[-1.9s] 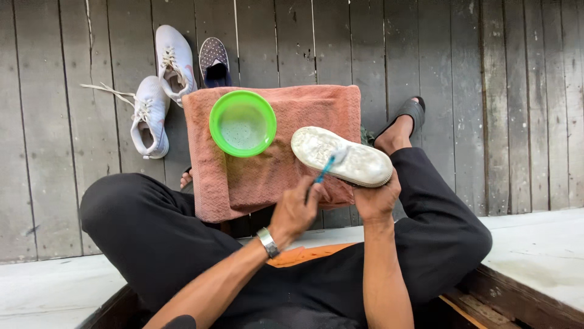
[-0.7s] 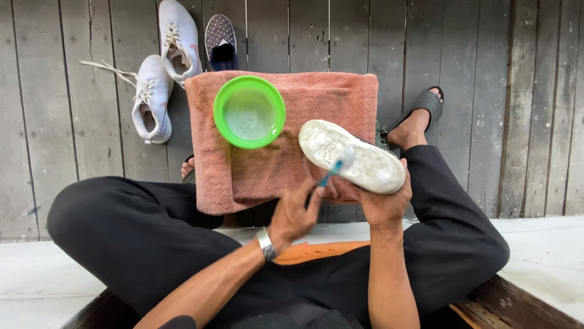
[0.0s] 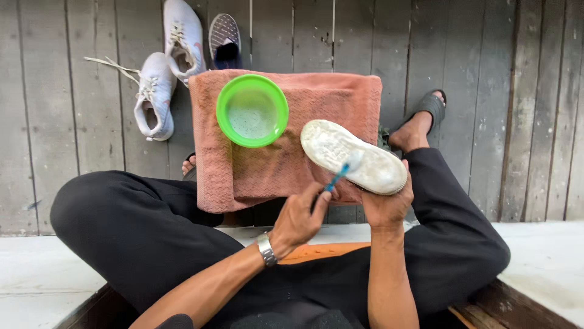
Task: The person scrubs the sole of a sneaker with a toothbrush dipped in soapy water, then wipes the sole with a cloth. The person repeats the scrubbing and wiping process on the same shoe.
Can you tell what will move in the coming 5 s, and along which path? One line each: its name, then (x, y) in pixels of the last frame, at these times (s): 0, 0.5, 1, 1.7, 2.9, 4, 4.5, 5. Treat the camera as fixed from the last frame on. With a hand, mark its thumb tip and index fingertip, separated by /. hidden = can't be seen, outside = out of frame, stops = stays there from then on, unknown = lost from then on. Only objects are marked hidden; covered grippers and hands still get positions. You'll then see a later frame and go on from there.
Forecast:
blue toothbrush: (336, 179) (359, 182) (367, 194) (345, 183) (349, 180) (322, 168) (329, 175) (318, 165)
left hand: (328, 196)/(330, 196) (345, 200)/(347, 197) (351, 208)/(359, 198) (333, 197)/(336, 203) (338, 195)/(337, 195) (314, 185)/(313, 187) (318, 193)/(320, 197) (310, 183)/(309, 188)
right hand: (407, 164)/(387, 148) (394, 160)/(377, 147) (402, 164)/(386, 149) (408, 165)/(387, 150) stops

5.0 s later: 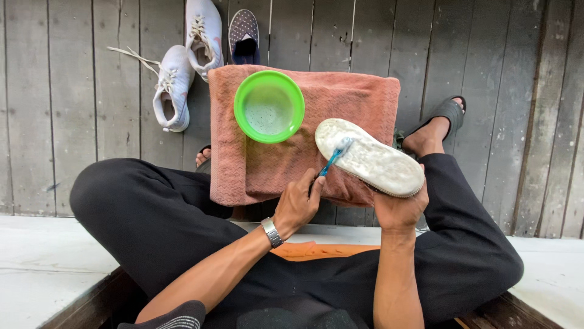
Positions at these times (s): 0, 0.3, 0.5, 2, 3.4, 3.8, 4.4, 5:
navy polka-dot sneaker with white sole: (370, 157) (368, 157) (369, 158) (370, 158) (369, 157) (369, 157) (386, 137) (371, 137)
blue toothbrush: (330, 163) (331, 167) (345, 187) (331, 167) (271, 127) (269, 127) (266, 133) (266, 133)
left hand: (322, 180)/(320, 184) (324, 184)/(322, 189) (335, 197)/(334, 203) (319, 183)/(320, 183) (263, 143)/(255, 138) (262, 143)/(249, 135) (246, 137)/(217, 121) (336, 173)/(339, 175)
right hand: (422, 168)/(404, 150) (421, 169)/(402, 151) (422, 168)/(402, 150) (422, 170)/(402, 150) (422, 169)/(403, 149) (422, 169)/(402, 149) (425, 167)/(409, 143) (391, 175)/(388, 159)

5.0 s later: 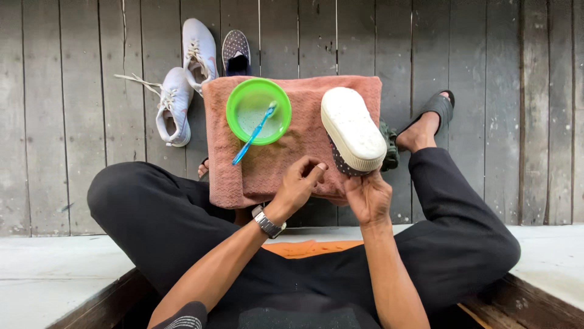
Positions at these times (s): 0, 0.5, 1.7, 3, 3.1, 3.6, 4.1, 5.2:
navy polka-dot sneaker with white sole: (353, 129) (338, 129) (327, 128) (326, 128) (328, 129) (349, 129) (363, 116) (374, 132)
dark green cloth: (390, 146) (390, 146) (386, 149) (333, 217) (333, 217) (333, 217) (364, 212) (340, 236)
left hand: (323, 164)/(326, 167) (314, 146)/(325, 154) (302, 140)/(316, 142) (301, 139)/(314, 140) (305, 138)/(319, 138) (332, 158)/(334, 158) (353, 226)/(359, 224) (337, 247)/(336, 234)
right hand: (376, 163)/(371, 148) (351, 166)/(348, 165) (373, 178)/(390, 176) (374, 182)/(361, 178) (360, 181)/(339, 176) (375, 156)/(371, 156) (406, 128)/(399, 129) (418, 139)/(412, 128)

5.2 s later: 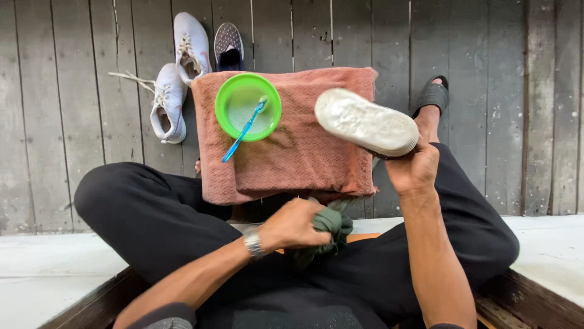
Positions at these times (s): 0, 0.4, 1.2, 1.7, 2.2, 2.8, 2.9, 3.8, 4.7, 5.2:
navy polka-dot sneaker with white sole: (367, 123) (369, 133) (359, 131) (363, 139) (374, 142) (368, 142) (367, 141) (386, 149) (396, 161) (383, 133)
dark green cloth: (328, 228) (290, 250) (378, 189) (380, 152) (347, 141) (330, 146) (334, 147) (321, 159) (330, 148) (351, 145)
left hand: (328, 240)/(328, 227) (294, 230)/(304, 201) (390, 160)/(371, 136) (376, 131)/(364, 112) (348, 114)/(332, 105) (316, 114)/(310, 110) (316, 120)/(308, 111) (309, 139)/(308, 123) (326, 131)/(324, 118) (350, 155)/(351, 142)
right hand: (411, 130)/(405, 119) (419, 122)/(414, 100) (402, 139)/(395, 140) (408, 134)/(402, 141) (411, 136)/(406, 141) (411, 135)/(405, 139) (410, 134)/(403, 137) (443, 139)/(420, 123) (449, 140)/(421, 147) (399, 138)/(439, 128)

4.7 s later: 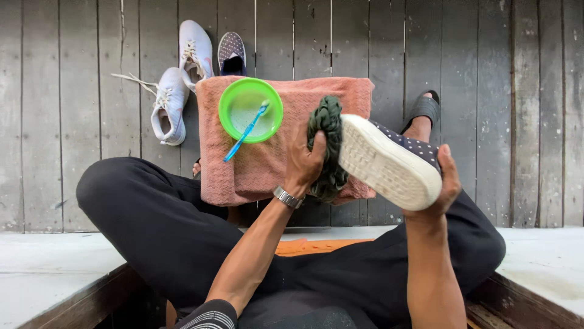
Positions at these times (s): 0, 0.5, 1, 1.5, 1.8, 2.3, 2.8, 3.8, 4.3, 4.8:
navy polka-dot sneaker with white sole: (388, 161) (376, 136) (368, 148) (377, 153) (393, 176) (389, 162) (379, 134) (374, 157) (370, 154) (378, 134)
dark green cloth: (327, 146) (347, 142) (333, 139) (345, 142) (329, 149) (319, 156) (343, 168) (337, 133) (355, 139) (349, 174)
left hand: (322, 133)/(320, 121) (344, 156)/(346, 143) (328, 140)/(325, 124) (339, 148)/(339, 129) (326, 135)/(329, 118) (310, 137)/(318, 129) (326, 148)/(333, 138) (332, 127)/(336, 113) (343, 143)/(352, 134) (339, 182)/(346, 177)
right hand: (437, 141)/(411, 148) (390, 141)/(427, 132) (422, 133)/(400, 130) (422, 133)/(403, 129) (441, 149)/(418, 149) (450, 147)/(449, 170) (440, 127)/(407, 124) (415, 137)/(396, 147) (418, 137)/(398, 139) (431, 124)/(413, 114)

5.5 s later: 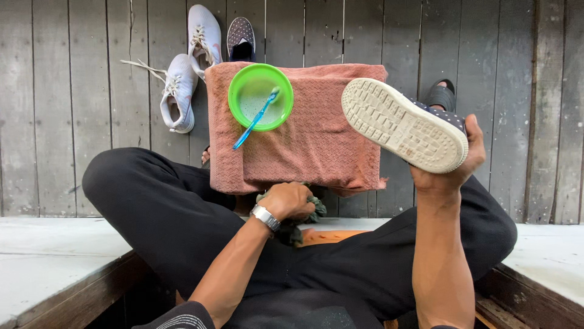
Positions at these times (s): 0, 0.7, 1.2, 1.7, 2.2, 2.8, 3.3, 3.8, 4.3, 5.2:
navy polka-dot sneaker with white sole: (405, 125) (395, 132) (373, 131) (375, 141) (378, 141) (371, 140) (370, 137) (362, 127) (357, 127) (357, 131)
blue toothbrush: (256, 119) (256, 119) (258, 110) (252, 114) (253, 109) (250, 101) (250, 111) (257, 114) (333, 137) (323, 134)
dark green cloth: (301, 212) (276, 201) stops
left hand: (305, 206)/(304, 208) (306, 187)/(287, 188) (252, 130)/(240, 120) (241, 120)/(239, 126) (239, 114)/(242, 125) (238, 118)/(238, 121) (239, 129)/(241, 129) (243, 135)/(242, 132) (313, 150)/(313, 165) (305, 147)/(307, 159)
right hand: (471, 117)/(442, 111) (456, 122)/(445, 104) (427, 125)/(408, 122) (428, 133)/(413, 139) (432, 133)/(418, 141) (422, 128)/(408, 138) (421, 127)/(404, 136) (412, 118)/(391, 118) (406, 124)/(382, 113) (405, 133)/(378, 123)

